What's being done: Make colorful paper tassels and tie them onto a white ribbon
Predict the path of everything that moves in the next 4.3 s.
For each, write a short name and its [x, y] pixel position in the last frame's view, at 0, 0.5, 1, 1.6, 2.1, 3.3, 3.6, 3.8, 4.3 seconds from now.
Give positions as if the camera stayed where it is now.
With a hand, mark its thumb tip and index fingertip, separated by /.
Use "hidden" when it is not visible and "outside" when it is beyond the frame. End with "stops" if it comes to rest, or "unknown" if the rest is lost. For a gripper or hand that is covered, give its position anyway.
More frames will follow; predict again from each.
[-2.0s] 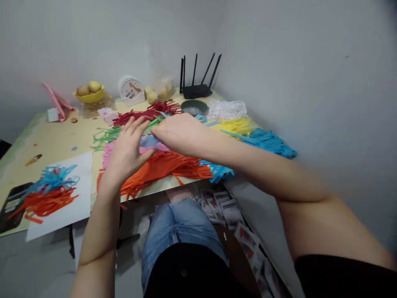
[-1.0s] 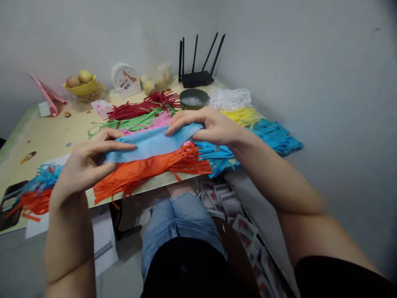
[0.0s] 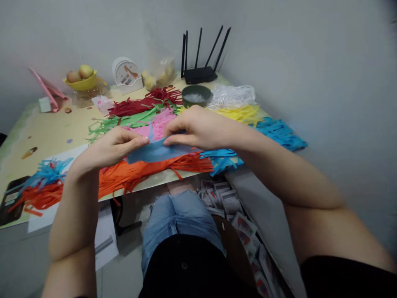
blue fringed tissue paper tassel: [156, 151] [155, 140] [154, 146] [156, 149] [158, 151] stops
left hand: [153, 144]/[134, 159] [147, 146]/[138, 149] [131, 153]/[136, 152] [131, 162]/[135, 164] [140, 157]/[139, 156] [147, 158]/[138, 158] [149, 157]/[145, 158] [147, 156]/[147, 152] [142, 168]/[147, 162]
right hand: [164, 143]/[170, 149] [167, 142]/[168, 138] [182, 142]/[171, 144] [183, 141]/[180, 150] [175, 148]/[174, 145] [173, 149]/[170, 146] [174, 149]/[172, 148] [173, 149]/[165, 147] [179, 151]/[172, 154]

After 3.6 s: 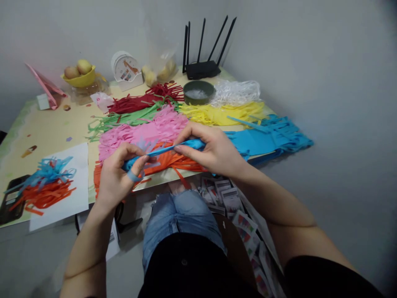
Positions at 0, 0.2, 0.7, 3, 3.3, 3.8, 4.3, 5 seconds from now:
blue fringed tissue paper tassel: [160, 151] [159, 153] [161, 153] [145, 126] [148, 130] [145, 133] [142, 140] [137, 151]
left hand: [149, 158]/[145, 159] [147, 157]/[147, 152] [142, 169]/[147, 163] [132, 116]/[133, 118] [140, 116]/[138, 119] [139, 120]/[136, 121] [138, 130]/[137, 131] [134, 141]/[133, 141]
right hand: [175, 150]/[173, 148] [174, 150]/[166, 147] [181, 151]/[173, 155] [189, 92]/[191, 88] [190, 97]/[194, 93] [181, 80]/[179, 78] [139, 126]/[141, 126] [131, 137]/[135, 136]

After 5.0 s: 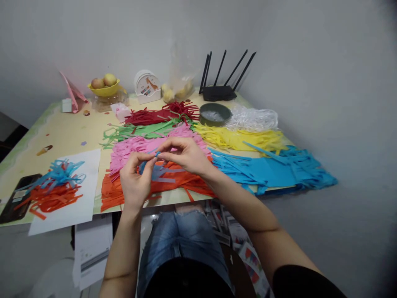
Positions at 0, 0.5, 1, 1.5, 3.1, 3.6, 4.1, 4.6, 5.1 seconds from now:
blue fringed tissue paper tassel: [157, 169] [160, 168] [148, 175] [45, 164] [59, 168] stops
dark red fringed tissue paper tassel: hidden hidden hidden hidden [150, 109] [67, 68] [142, 140] [160, 150] [166, 167]
left hand: [155, 159]/[153, 158] [157, 159]/[154, 160] [145, 163]/[143, 164] [42, 159]/[43, 149] [133, 98]/[131, 95] [57, 57]/[51, 53] [132, 141]/[131, 143] [142, 155]/[139, 155] [138, 170]/[134, 172]
right hand: [156, 157]/[157, 154] [159, 159]/[159, 161] [146, 156]/[148, 163] [165, 138]/[164, 141] [160, 118]/[162, 115] unknown

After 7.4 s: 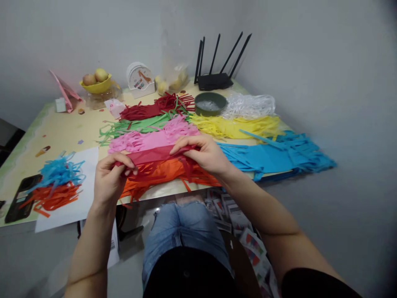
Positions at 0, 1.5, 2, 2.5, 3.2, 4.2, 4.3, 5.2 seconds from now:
dark red fringed tissue paper tassel: [152, 156] [155, 157] [159, 155] [158, 154] [161, 155] [160, 156] [159, 156] [143, 150]
left hand: [132, 165]/[130, 168] [134, 164]/[137, 165] [146, 161]/[139, 159] [143, 158]/[143, 153] [155, 162]/[155, 155] [147, 160]/[150, 156] [147, 161]/[149, 160] [157, 160]/[160, 157]
right hand: [182, 153]/[171, 157] [180, 154]/[174, 156] [173, 155]/[169, 147] [176, 152]/[168, 150] [174, 154]/[165, 153] [171, 157]/[164, 153] [171, 158]/[165, 155] [163, 162]/[162, 165]

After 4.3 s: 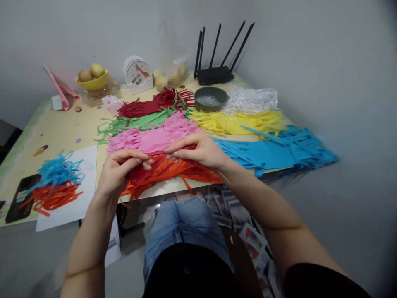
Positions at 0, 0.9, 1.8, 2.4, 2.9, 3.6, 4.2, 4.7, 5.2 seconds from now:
dark red fringed tissue paper tassel: [157, 155] [140, 149] [156, 152] [145, 131] [147, 133] [155, 135] [144, 142] [146, 149] [142, 152]
left hand: [145, 160]/[146, 159] [155, 159]/[158, 156] [143, 134]/[145, 134] [134, 110]/[129, 110] [140, 112]/[136, 112] [158, 119]/[155, 120] [150, 133]/[151, 135] [151, 138]/[152, 136] [146, 141]/[144, 142]
right hand: [170, 157]/[164, 154] [161, 161]/[161, 164] [194, 92]/[194, 95] [200, 105]/[203, 102] [202, 101]/[204, 97] [162, 117]/[164, 116] [151, 130]/[153, 130] [150, 134]/[152, 134] [147, 142]/[149, 140]

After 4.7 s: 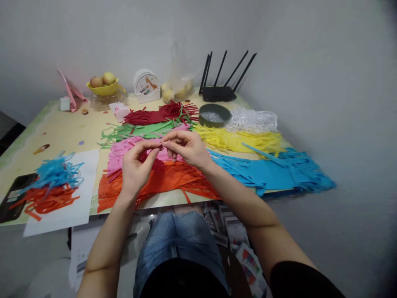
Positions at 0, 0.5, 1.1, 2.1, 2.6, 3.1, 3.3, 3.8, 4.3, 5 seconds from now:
dark red fringed tissue paper tassel: [153, 159] [148, 161] [155, 165] [118, 161] [44, 166] [62, 156] stops
left hand: [159, 149]/[161, 147] [154, 151]/[153, 152] [158, 159]/[152, 154] [99, 144]/[99, 141] [83, 164]/[83, 166] unknown
right hand: [161, 146]/[161, 145] [157, 153]/[157, 150] [158, 154]/[158, 156] [145, 145]/[146, 141] [170, 116]/[169, 117] [173, 120]/[170, 119] [173, 117]/[172, 117] [173, 118]/[171, 117] [173, 118]/[171, 117] [171, 117]/[169, 113]

